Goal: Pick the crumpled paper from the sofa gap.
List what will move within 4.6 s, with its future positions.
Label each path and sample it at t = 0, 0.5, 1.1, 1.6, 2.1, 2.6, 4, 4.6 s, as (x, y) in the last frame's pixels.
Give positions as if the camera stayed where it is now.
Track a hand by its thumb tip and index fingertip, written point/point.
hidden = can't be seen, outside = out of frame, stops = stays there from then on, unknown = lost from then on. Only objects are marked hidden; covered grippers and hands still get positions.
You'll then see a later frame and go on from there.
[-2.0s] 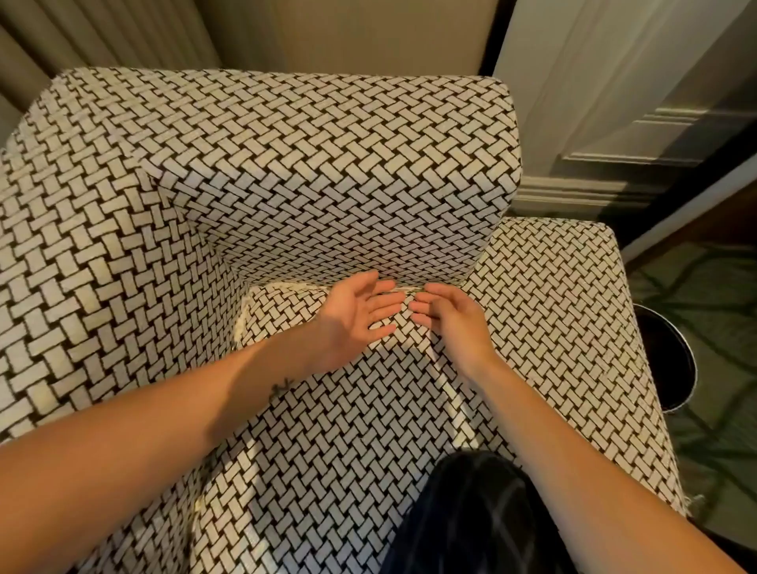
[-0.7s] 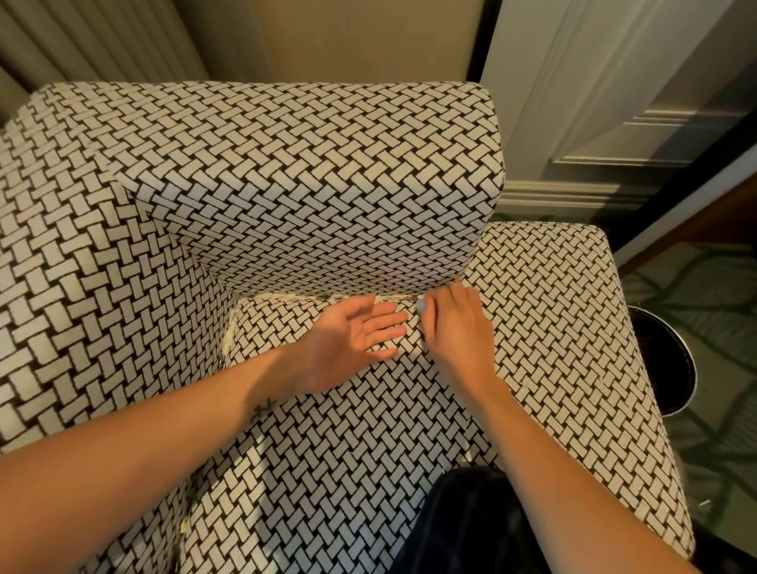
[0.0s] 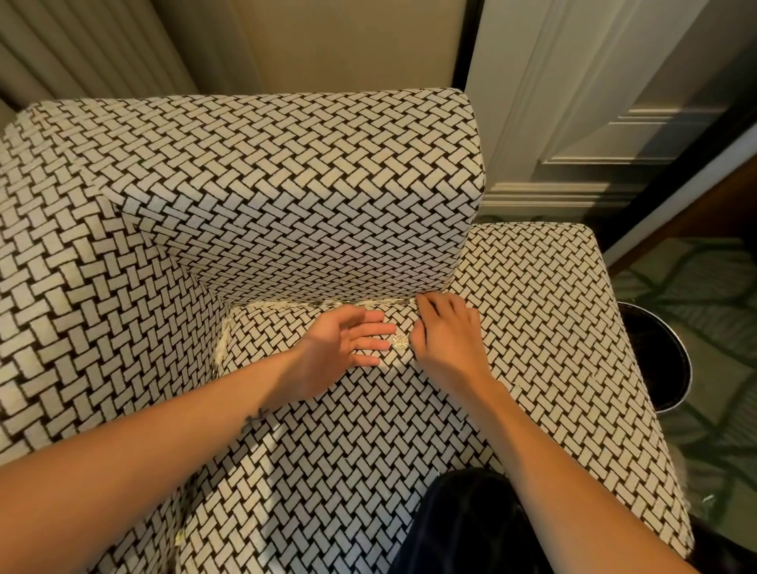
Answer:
left hand: (364, 310)/(385, 320) (363, 308)/(386, 318) (361, 305)/(383, 313) (362, 305)/(385, 313) (363, 307)/(384, 314) (374, 285)/(394, 300) (377, 288)/(397, 302) (375, 299)/(396, 303)
right hand: (419, 321)/(420, 299) (409, 311)/(427, 308) (404, 308)/(427, 313) (404, 310)/(429, 310) (409, 309)/(432, 311) (404, 304)/(435, 315) (411, 296)/(426, 314) (415, 296)/(423, 316)

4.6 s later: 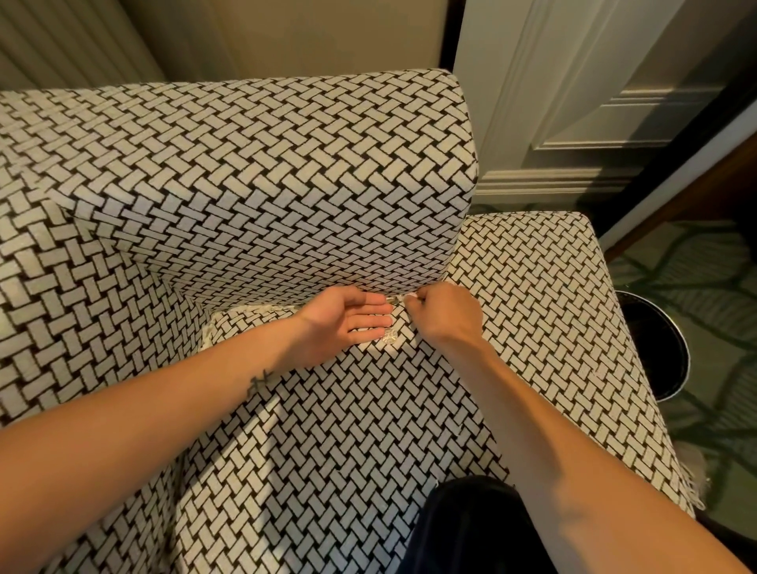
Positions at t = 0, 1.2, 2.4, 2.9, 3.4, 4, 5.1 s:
crumpled white paper: (400, 298) (405, 300) (367, 350) (364, 355) (364, 354) (368, 345) (348, 213)
left hand: (365, 300)/(386, 303) (363, 301)/(385, 303) (349, 336)/(364, 314) (362, 327)/(368, 313) (362, 327)/(369, 315) (357, 357)/(366, 344) (354, 192)/(356, 225)
right hand: (407, 294)/(415, 315) (410, 296)/(409, 289) (385, 342)/(386, 315) (379, 317)/(378, 292) (385, 325)/(381, 323) (382, 325)/(379, 317) (361, 102)/(358, 96)

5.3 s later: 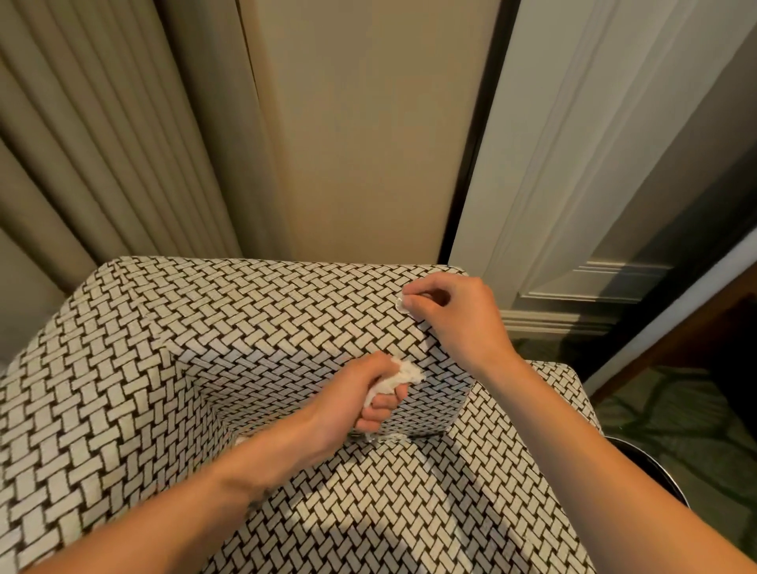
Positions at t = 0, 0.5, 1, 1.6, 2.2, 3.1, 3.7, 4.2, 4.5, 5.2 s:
crumpled white paper: (395, 378) (402, 414) (376, 484) (370, 459) (371, 469) (363, 462) (341, 436) (327, 434) stops
left hand: (394, 364)/(403, 386) (402, 406)/(420, 429) (373, 507)/(383, 503) (365, 463)/(360, 448) (361, 469)/(353, 464) (364, 441)/(374, 456) (312, 456)/(332, 425) (308, 451)/(322, 425) (306, 452)/(320, 426) (294, 450)/(319, 426)
right hand: (404, 297)/(401, 294) (435, 313)/(425, 303) (420, 458)/(405, 437) (391, 444)/(400, 462) (392, 433)/(387, 450) (373, 470)/(370, 466) (363, 454)/(372, 429) (348, 445)/(352, 452) (339, 444)/(354, 436) (352, 455)/(345, 444)

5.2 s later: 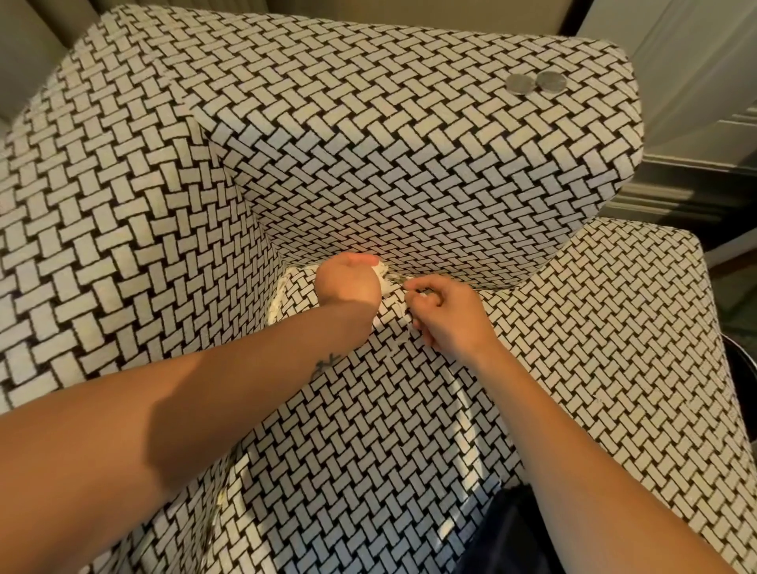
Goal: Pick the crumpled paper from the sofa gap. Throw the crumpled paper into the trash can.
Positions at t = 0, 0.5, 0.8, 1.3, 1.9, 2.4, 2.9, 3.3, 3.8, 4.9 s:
crumpled white paper: (383, 278) (384, 277) (391, 284) (410, 289) (435, 304) (640, 353) (727, 358) (685, 395) (685, 395) hidden
left hand: (350, 280)/(378, 258) (350, 265)/(378, 255) (359, 264)/(387, 262) (394, 269)/(413, 272) (442, 316)/(459, 299) (722, 404)/(738, 362) outside outside (677, 380)/(708, 401) (363, 298)/(372, 291)
right hand: (411, 294)/(404, 283) (386, 341)/(391, 326) (394, 339)/(397, 340) (429, 301)/(430, 305) (447, 319)/(440, 310) (717, 386)/(711, 369) outside outside (701, 400)/(681, 378) (400, 287)/(402, 275)

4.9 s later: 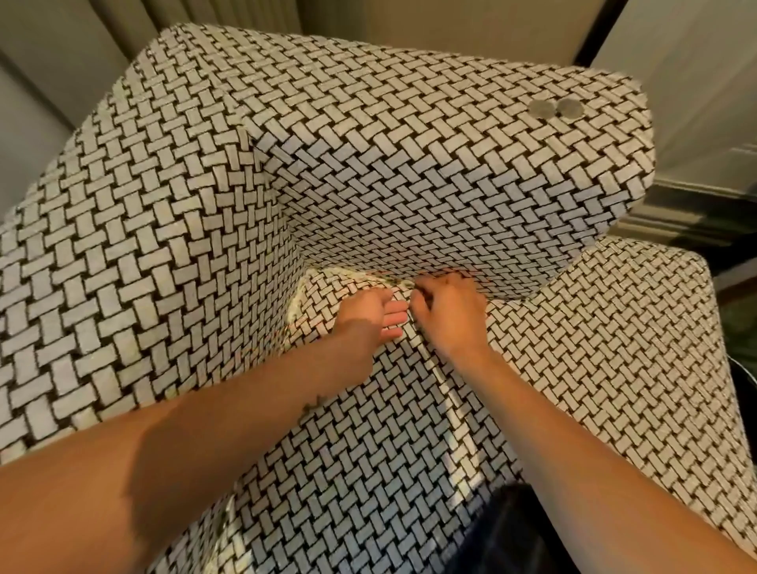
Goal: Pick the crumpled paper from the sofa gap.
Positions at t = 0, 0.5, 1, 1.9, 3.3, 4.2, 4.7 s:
crumpled white paper scraps: hidden hidden hidden hidden (399, 302) (406, 313) (372, 292)
left hand: (381, 301)/(389, 295) (376, 291)/(401, 303) (367, 296)/(383, 298) (376, 297)/(398, 304) (386, 302)/(406, 293) (392, 293)/(410, 297) (349, 287)/(364, 270)
right hand: (415, 292)/(418, 282) (428, 282)/(426, 283) (400, 280)/(393, 267) (391, 294)/(383, 287) (416, 282)/(421, 306) (401, 319)/(396, 303) (399, 292)/(399, 292)

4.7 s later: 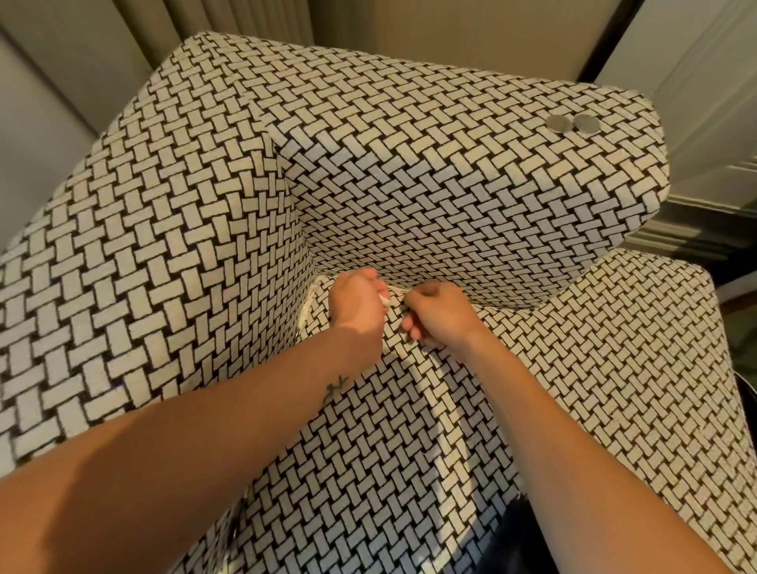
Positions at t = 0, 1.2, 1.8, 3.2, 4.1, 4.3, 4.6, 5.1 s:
crumpled white paper scraps: (384, 299) (404, 305) (421, 305) (357, 289) (357, 293) (356, 294) hidden hidden
left hand: (361, 294)/(377, 277) (382, 278)/(413, 294) (404, 269)/(442, 295) (362, 301)/(363, 281) (365, 305)/(368, 285) (364, 306)/(366, 286) (360, 303)/(369, 289) (365, 298)/(374, 292)
right hand: (410, 299)/(409, 299) (423, 293)/(417, 286) (414, 315)/(416, 301) (392, 286)/(393, 283) (379, 284)/(383, 310) (377, 278)/(374, 300) (379, 277)/(379, 304) (402, 280)/(395, 279)

